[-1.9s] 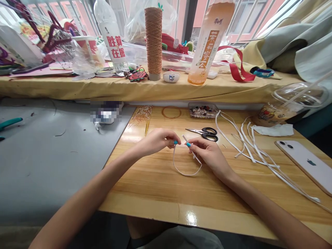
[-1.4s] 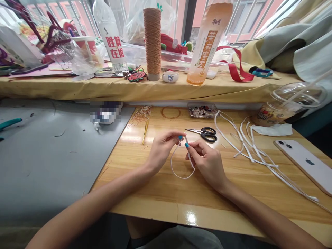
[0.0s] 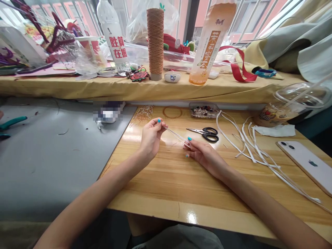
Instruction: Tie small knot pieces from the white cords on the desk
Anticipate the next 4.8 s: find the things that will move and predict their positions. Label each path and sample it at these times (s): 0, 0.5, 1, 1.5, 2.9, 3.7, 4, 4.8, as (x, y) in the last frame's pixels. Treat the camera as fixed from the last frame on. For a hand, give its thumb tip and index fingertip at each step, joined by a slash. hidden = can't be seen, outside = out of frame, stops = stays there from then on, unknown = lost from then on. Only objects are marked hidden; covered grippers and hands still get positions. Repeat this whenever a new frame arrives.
white cord: (176, 136) (183, 136) (195, 131) (187, 139) (187, 130) (187, 129) (187, 130) (197, 133)
left hand: (163, 122)/(162, 121) (170, 124)/(169, 123) (167, 121)/(171, 118) (185, 143)/(186, 130) (173, 133)/(176, 130) (174, 130)/(172, 132) (173, 128)/(171, 125) (184, 143)/(190, 138)
right hand: (188, 140)/(186, 146) (198, 134)/(196, 132) (202, 132)/(202, 129) (195, 138)/(193, 136) (201, 132)/(197, 134) (202, 132)/(199, 139) (204, 131)/(201, 139) (206, 128)/(202, 126)

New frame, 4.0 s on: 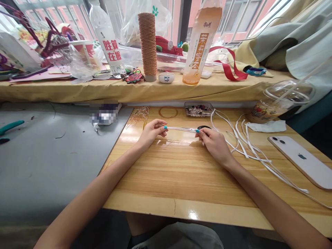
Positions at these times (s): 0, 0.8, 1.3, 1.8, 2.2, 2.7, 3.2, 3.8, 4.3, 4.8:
white cord: (182, 129) (191, 132) (194, 140) (185, 149) (186, 147) (184, 147) (184, 153) (185, 150) stops
left hand: (168, 128)/(167, 125) (180, 141)/(185, 137) (182, 156)/(192, 153) (181, 153)/(185, 150) (182, 143)/(184, 143) (180, 138)/(180, 138) (183, 147)/(188, 147) (181, 148)/(183, 147) (182, 143)/(182, 144) (182, 144)/(183, 144)
right hand: (198, 130)/(196, 137) (200, 126)/(195, 125) (192, 132)/(192, 137) (183, 141)/(185, 147) (184, 139)/(179, 139) (182, 141)/(177, 141) (184, 137)/(185, 139) (187, 135)/(187, 137) (184, 137)/(184, 140) (183, 140)/(181, 143)

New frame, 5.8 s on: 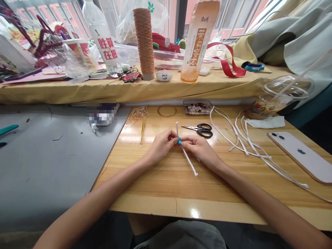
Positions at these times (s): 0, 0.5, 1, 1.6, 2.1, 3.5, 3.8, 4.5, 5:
white cord: (182, 147) (182, 144) (181, 143) (179, 142) (179, 144) (183, 139) (184, 137) (181, 139) (179, 143)
left hand: (179, 139)/(178, 140) (178, 134)/(179, 131) (176, 134)/(177, 133) (175, 136)/(176, 135) (177, 136)/(176, 137) (181, 141)/(183, 138) (179, 141)/(183, 139) (180, 142)/(183, 137) (179, 142)/(179, 143)
right hand: (179, 142)/(174, 141) (180, 142)/(175, 140) (180, 142)/(173, 138) (179, 144)/(173, 143) (178, 147)/(179, 156) (184, 135)/(180, 134) (185, 136)/(182, 136) (181, 141)/(181, 146) (181, 145)/(180, 151)

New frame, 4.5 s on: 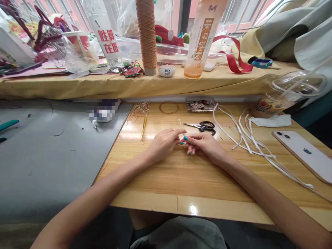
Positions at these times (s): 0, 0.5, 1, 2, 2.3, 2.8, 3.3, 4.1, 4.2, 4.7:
white cord: (184, 137) (182, 140) (180, 143) (180, 139) (182, 137) (182, 140) (182, 141) stops
left hand: (182, 140)/(185, 135) (181, 139)/(182, 140) (180, 139)/(179, 142) (177, 139)/(178, 138) (178, 136)/(177, 136) (179, 141)/(179, 139) (179, 141)/(178, 141) (178, 140)/(181, 141) (178, 141)/(181, 141) (185, 141)/(188, 147)
right hand: (183, 138)/(184, 144) (183, 143)/(182, 148) (183, 143)/(179, 149) (184, 140)/(181, 146) (190, 137)/(188, 144) (187, 139)/(184, 146) (187, 141)/(183, 144) (186, 141)/(186, 147) (186, 141)/(186, 147) (190, 133)/(189, 140)

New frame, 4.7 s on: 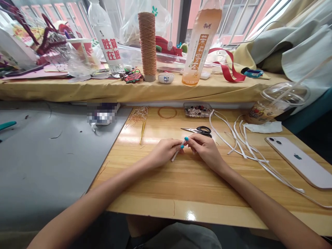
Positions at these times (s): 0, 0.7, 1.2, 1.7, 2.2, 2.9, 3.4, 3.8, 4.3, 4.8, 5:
white cord: (180, 148) (193, 144) (192, 146) (189, 135) (189, 135) (187, 124) (188, 124) (186, 126) (188, 125) (191, 126) (190, 124)
thin tan string: hidden hidden hidden hidden hidden (169, 103) (182, 124) (183, 128) (185, 128) (188, 128) (189, 127)
thin gold craft tool: (142, 132) (141, 130) (143, 125) hidden hidden (144, 127) stops
left hand: (182, 145)/(185, 151) (165, 120)/(167, 118) (169, 118)/(168, 117) (167, 114)/(167, 115) (168, 115)/(169, 116) (167, 84)/(167, 85) (187, 119)/(193, 119) (189, 122)/(193, 121) (189, 123)/(194, 117) (192, 123)/(194, 120) (192, 128)/(194, 122)
right hand: (188, 138)/(186, 145) (190, 133)/(188, 141) (189, 134)/(186, 142) (185, 125)/(183, 133) (185, 125)/(183, 133) (187, 126)/(182, 122) (187, 126)/(182, 125) (187, 126)/(183, 131) (189, 124)/(186, 124) (193, 121)/(190, 126) (193, 121)/(191, 127)

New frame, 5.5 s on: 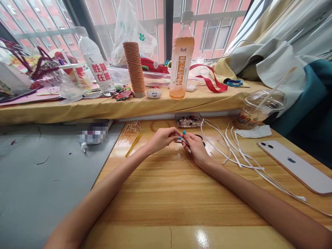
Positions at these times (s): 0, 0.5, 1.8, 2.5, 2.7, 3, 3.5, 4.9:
white cord: (182, 138) (177, 138) (175, 139) (177, 138) (173, 139) (182, 140) (173, 141) (180, 134)
thin tan string: (180, 139) (176, 139) (175, 140) (177, 140) (173, 140) (174, 143) (177, 149) (178, 142)
left hand: (179, 138)/(181, 137) (175, 135)/(177, 137) (176, 134)/(173, 137) (173, 137)/(175, 139) (171, 136)/(171, 138) (177, 142)/(177, 145) (168, 136)/(169, 139) (171, 142)/(174, 145)
right hand: (183, 132)/(183, 141) (178, 135)/(178, 143) (178, 137)/(177, 146) (179, 136)/(177, 144) (176, 140)/(176, 149) (182, 135)/(184, 144) (175, 141)/(177, 151) (181, 133)/(181, 141)

